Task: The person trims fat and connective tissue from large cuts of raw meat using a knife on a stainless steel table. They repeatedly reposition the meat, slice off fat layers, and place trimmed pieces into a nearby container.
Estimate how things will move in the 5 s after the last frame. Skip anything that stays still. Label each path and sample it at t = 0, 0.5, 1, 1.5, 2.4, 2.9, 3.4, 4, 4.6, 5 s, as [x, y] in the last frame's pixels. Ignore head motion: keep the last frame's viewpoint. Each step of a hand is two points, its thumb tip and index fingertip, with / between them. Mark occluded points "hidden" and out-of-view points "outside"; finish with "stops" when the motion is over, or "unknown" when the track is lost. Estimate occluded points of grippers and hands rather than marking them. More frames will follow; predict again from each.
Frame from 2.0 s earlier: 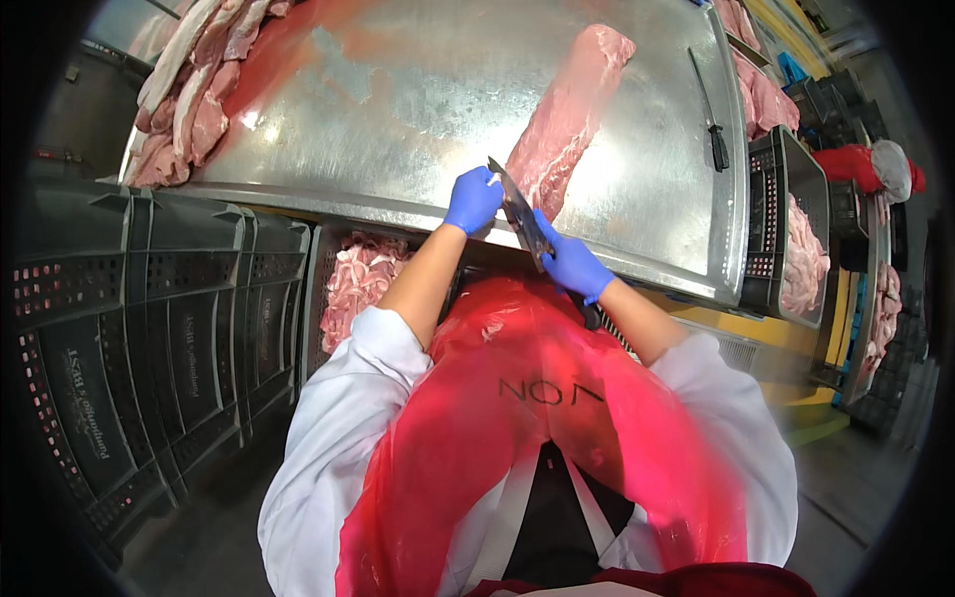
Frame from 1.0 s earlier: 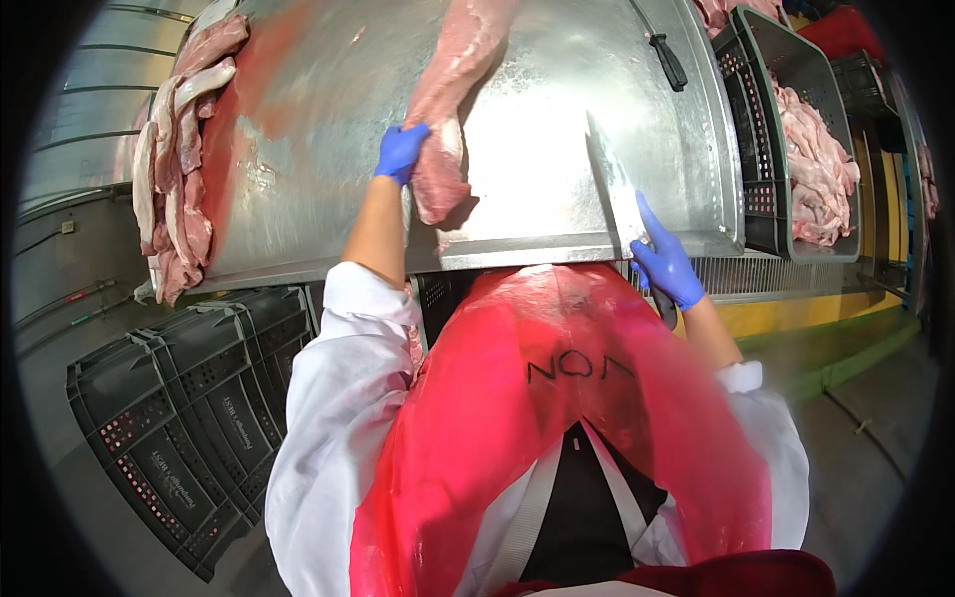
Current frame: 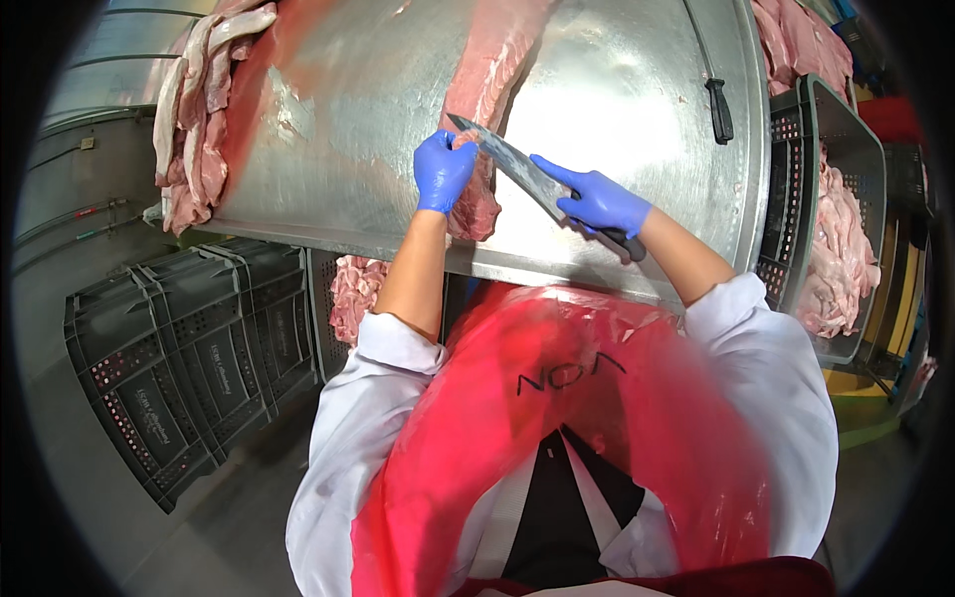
large black-handled knife: [540, 184] [485, 168] [517, 241] [558, 181] [474, 63] [582, 88] [453, 106] [543, 202] [481, 180] [506, 228]
long pork loin: [489, 93] [494, 86] [484, 101] [484, 101] [505, 105] [549, 144] [518, 160] [528, 168] [542, 170] [533, 169]
short meat strip: hidden hidden [408, 172] [294, 278] hidden hidden hidden hidden hidden hidden
left hand: [476, 138]/[462, 154] [461, 144]/[455, 147] [398, 136]/[398, 132] [265, 304]/[265, 303] [466, 220]/[457, 179] [441, 165]/[452, 127] [396, 194]/[370, 164] [366, 174]/[352, 154] [432, 160]/[431, 160] [406, 165]/[398, 150]
right hand: [548, 185]/[525, 147] [510, 190]/[480, 153] [521, 236]/[481, 195] [574, 209]/[552, 157] [499, 82]/[479, 46] [578, 113]/[600, 73] [492, 124]/[465, 93] [595, 222]/[553, 176] [511, 206]/[489, 167] [548, 248]/[516, 203]

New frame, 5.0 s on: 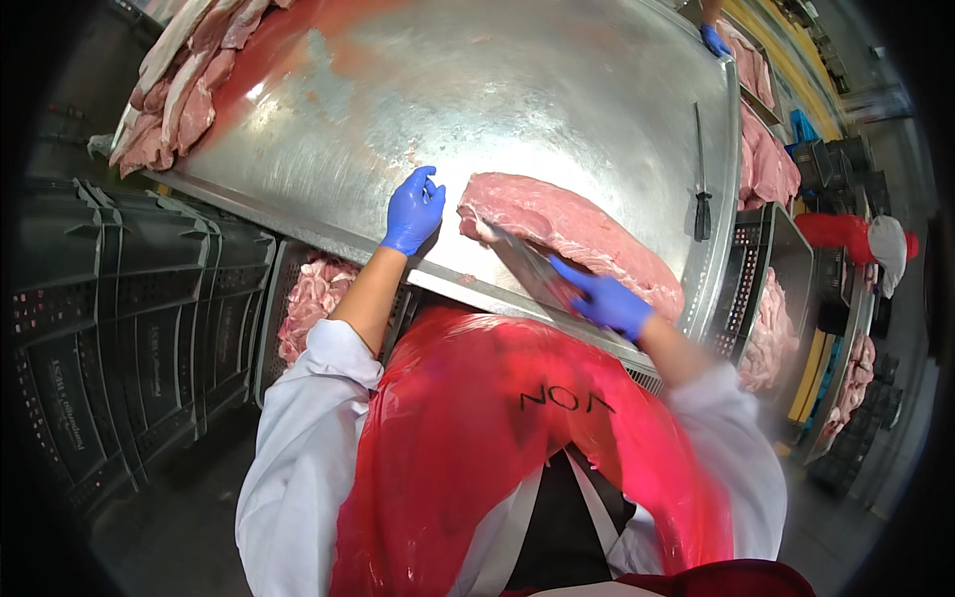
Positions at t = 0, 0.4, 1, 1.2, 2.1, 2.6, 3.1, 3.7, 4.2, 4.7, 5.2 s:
large black-handled knife: [540, 276] [548, 215] [481, 224] [617, 245] [677, 330] [685, 319] [679, 302] [639, 234] [628, 245] [600, 163] [581, 161]
long pork loin: [579, 231] [578, 235] [591, 240] [591, 240] [567, 165] [621, 164] [610, 196] [567, 200] [523, 161] [575, 169] [566, 157]
left hand: [448, 190]/[441, 173] [465, 217]/[467, 212] [408, 213]/[400, 214] [358, 263]/[345, 238] [509, 140]/[497, 122] [634, 183]/[635, 152] [587, 212]/[591, 173] [522, 115]/[478, 103] [543, 105]/[510, 80] [560, 163]/[560, 114] [566, 136]/[570, 92]
right hand: [576, 300]/[557, 256] [560, 246]/[559, 199] [509, 252]/[502, 208] [609, 279]/[624, 244] [667, 339]/[692, 319] [674, 338]/[697, 315] [670, 315]/[682, 294] [630, 245]/[638, 235] [620, 260]/[624, 251] [601, 171]/[609, 145] [582, 166]/[592, 138]

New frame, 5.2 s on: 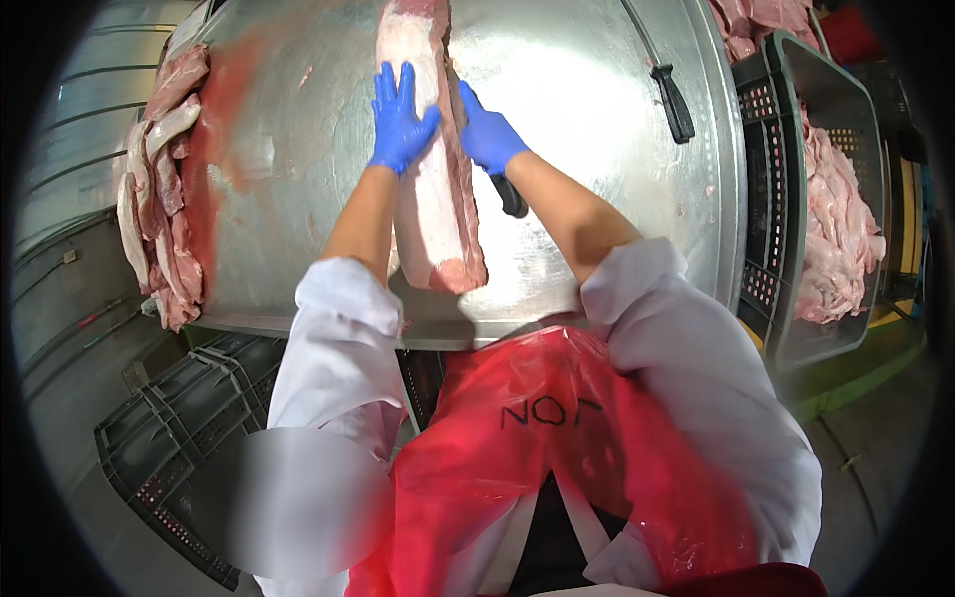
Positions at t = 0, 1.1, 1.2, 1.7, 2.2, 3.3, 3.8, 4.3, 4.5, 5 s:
large black-handled knife: [469, 127] [503, 338] [526, 363] [620, 291] [567, 182] [453, 292] [438, 331] [489, 242] [577, 230] [646, 256]
long pork loin: [430, 149] [430, 144] [430, 135] [418, 151] [416, 191] [342, 270] [342, 270] [342, 270] [342, 270] [378, 219]
long lean meat strip: hidden hidden hidden hidden hidden [322, 269] [251, 385] [268, 413] [333, 388] hidden
left hand: [435, 110]/[402, 65] [450, 139]/[400, 101] [454, 139]/[396, 101] [392, 178]/[405, 156] [400, 154]/[380, 155] [284, 246]/[279, 213] [193, 370]/[169, 331] [236, 485]/[230, 473] [299, 375]/[275, 368] [397, 156]/[369, 141]
right hand: [469, 135]/[468, 88] [526, 367]/[515, 316] [556, 391]/[544, 340] [629, 347]/[643, 287] [584, 211]/[583, 151] [442, 293]/[440, 285] [430, 338]/[399, 312] [508, 260]/[479, 209] [568, 234]/[552, 171] [645, 288]/[661, 225]

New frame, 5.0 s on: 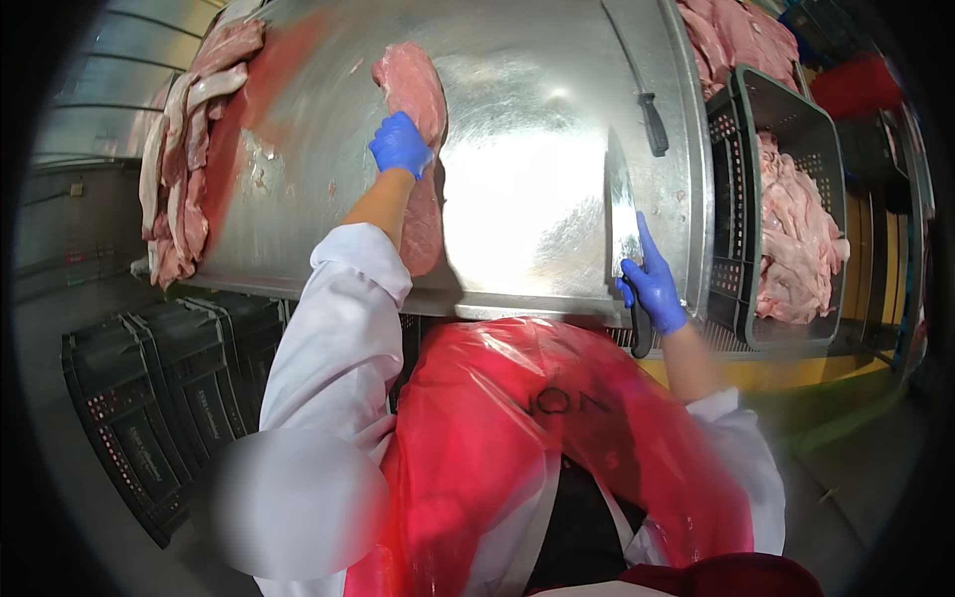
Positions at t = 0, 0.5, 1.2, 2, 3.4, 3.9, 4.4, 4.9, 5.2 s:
large black-handled knife: [625, 239] [653, 251] [664, 264] [646, 253] [608, 197] [588, 181] [506, 153] [493, 182] [479, 189]
long pork loin: [416, 157] [474, 167] [463, 178] [453, 186] [421, 183] [421, 181] [417, 183] [403, 179] [403, 179]
left hand: [422, 145]/[401, 128] [436, 208]/[439, 198] [363, 195]/[362, 174] [543, 178]/[537, 160] [483, 154]/[466, 133] [485, 129]/[473, 128] [513, 127]/[501, 118] [536, 121]/[516, 106] [537, 119]/[518, 104]
right hand: [624, 265]/[638, 215] [647, 275]/[668, 232] [655, 285]/[678, 244] [641, 268]/[662, 227] [609, 210]/[617, 165] [586, 203]/[602, 158] [522, 195]/[519, 160] [495, 200]/[497, 173] [473, 199]/[479, 159]

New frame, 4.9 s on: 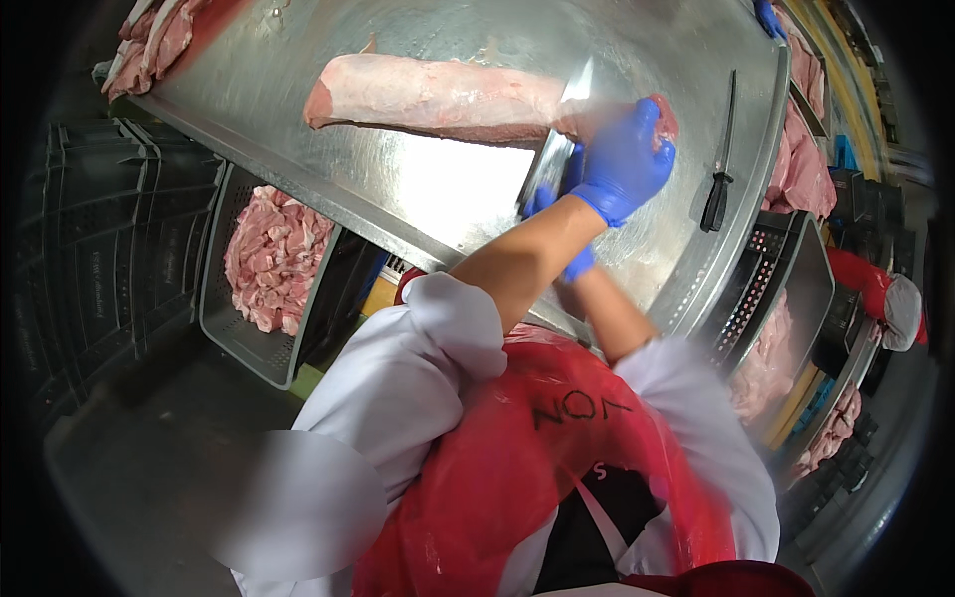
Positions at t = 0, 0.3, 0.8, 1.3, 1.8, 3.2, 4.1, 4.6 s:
large black-handled knife: [552, 157] [539, 156] [511, 152] [446, 161] [423, 92] [314, 163] [605, 295] [525, 222]
long strip of fat: [619, 119] [629, 123] [639, 135] [626, 126] [643, 144] [611, 151] [597, 192] [635, 217]
fat-streaked meat scrap: hidden hidden hidden hidden hidden hidden [452, 179] [497, 254]
left hand: [665, 146]/[656, 118] [675, 149]/[668, 122] [696, 166]/[689, 137] [721, 179]/[717, 129] [745, 233]/[748, 183] unknown
right hand: [545, 176]/[561, 150] [528, 162]/[557, 126] [498, 169]/[537, 132] [446, 176]/[471, 133] [396, 139]/[437, 98] [308, 129]/[318, 118] [599, 339]/[611, 286] [546, 264]/[534, 213]

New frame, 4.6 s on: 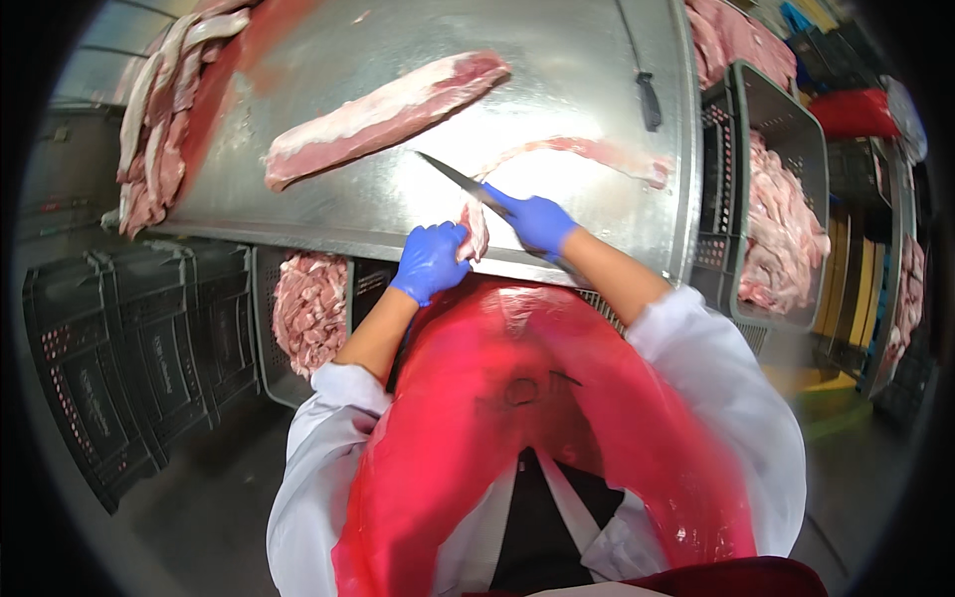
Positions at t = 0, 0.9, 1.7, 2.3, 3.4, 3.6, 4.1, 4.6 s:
large black-handled knife: [485, 197] [641, 205] [633, 271] [529, 144] [302, 170] [308, 176] [352, 172] [372, 178]
long strip of fat: [575, 148] [593, 150] [815, 170] hidden hidden hidden hidden hidden
small meat trimming: hidden hidden hidden hidden hidden [294, 185] [298, 208] [282, 219]
left hand: [461, 253]/[457, 233] [498, 178]/[481, 160] [840, 286]/[850, 253] [311, 224]/[299, 216] [295, 183]/[295, 184] [287, 189]/[288, 190] [290, 222]/[291, 222] [270, 238]/[272, 237]
right hand: [521, 223]/[489, 186] [635, 249]/[658, 210] [626, 286]/[657, 253] [545, 190]/[550, 141] [333, 162]/[303, 162] [334, 163]/[305, 168] [386, 174]/[348, 164] [402, 182]/[374, 176]

